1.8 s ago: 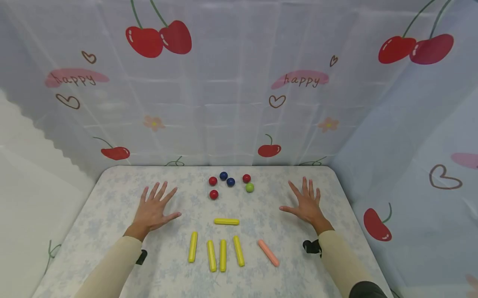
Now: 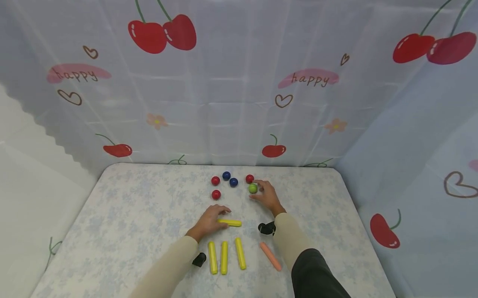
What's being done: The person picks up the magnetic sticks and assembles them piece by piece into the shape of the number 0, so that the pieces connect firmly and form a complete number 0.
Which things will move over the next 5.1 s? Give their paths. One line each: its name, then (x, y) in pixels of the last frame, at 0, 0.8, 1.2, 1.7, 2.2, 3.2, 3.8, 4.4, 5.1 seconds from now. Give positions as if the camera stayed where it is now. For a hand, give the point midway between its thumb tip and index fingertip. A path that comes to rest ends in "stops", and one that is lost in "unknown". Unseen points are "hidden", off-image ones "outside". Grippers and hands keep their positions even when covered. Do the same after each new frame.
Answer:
yellow magnetic stick: (229, 223) (231, 221) (232, 218) (237, 197) (237, 190) stops
left hand: (232, 220) (232, 223) (233, 219) (238, 198) (237, 191) (237, 190) (236, 190) (231, 190) (217, 195)

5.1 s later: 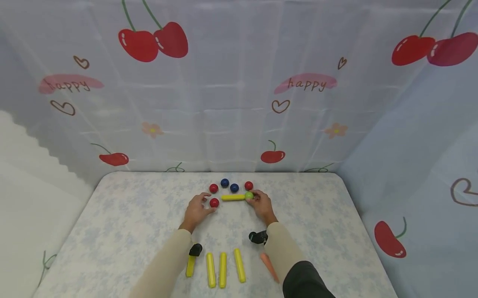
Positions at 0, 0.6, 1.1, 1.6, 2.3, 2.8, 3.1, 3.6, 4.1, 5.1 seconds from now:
yellow magnetic stick: (191, 263) (191, 263) (191, 263) (191, 263) (191, 263) (191, 263) (191, 260) (190, 258) (190, 257) (212, 217)
left hand: (215, 203) (218, 204) (216, 199) (219, 199) (210, 214) (196, 243) (197, 250) (196, 248) (197, 248) (216, 209)

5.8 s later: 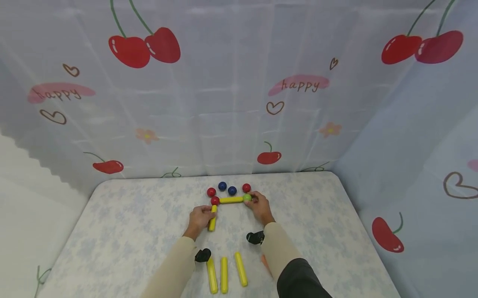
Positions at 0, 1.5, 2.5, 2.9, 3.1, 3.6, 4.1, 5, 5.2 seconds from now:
red magnetic ball: (211, 192) (211, 192) (214, 201) (214, 218) (215, 226) (215, 236) (215, 237) (214, 235) (211, 235)
left hand: (216, 211) (217, 191) (218, 202) (219, 220) (220, 227) (221, 237) stops

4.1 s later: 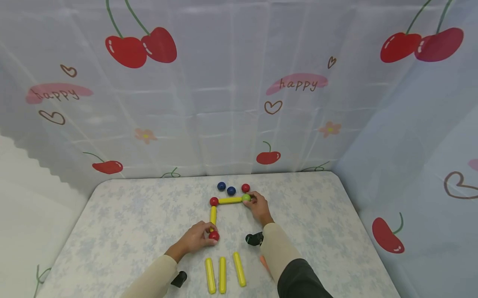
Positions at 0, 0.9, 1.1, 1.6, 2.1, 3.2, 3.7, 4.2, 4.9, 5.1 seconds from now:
yellow magnetic stick: (210, 276) (210, 276) (210, 276) (210, 276) (210, 276) (205, 269) (206, 262) (207, 257) stops
left hand: (219, 238) (219, 237) (218, 237) (210, 246) (214, 262) (210, 260) (210, 254) (211, 249) stops

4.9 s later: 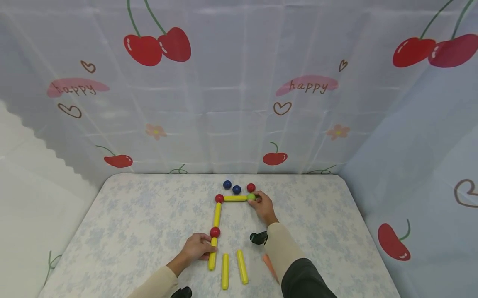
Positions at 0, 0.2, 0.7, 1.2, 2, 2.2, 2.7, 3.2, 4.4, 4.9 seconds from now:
blue magnetic ball: (227, 185) (227, 185) (227, 185) (227, 185) (228, 184) (227, 184) (230, 185) (222, 227) (205, 277) (209, 274)
left hand: (216, 246) (216, 246) (209, 236) (219, 196) (232, 186) (231, 186) (234, 186) (228, 227) (210, 280) (214, 277)

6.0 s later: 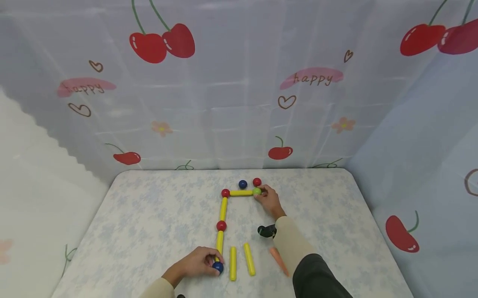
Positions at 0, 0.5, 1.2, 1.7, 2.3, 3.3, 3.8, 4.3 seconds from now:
right hand: (258, 191) (259, 200) (237, 253) (232, 258) (235, 258) (234, 271) stops

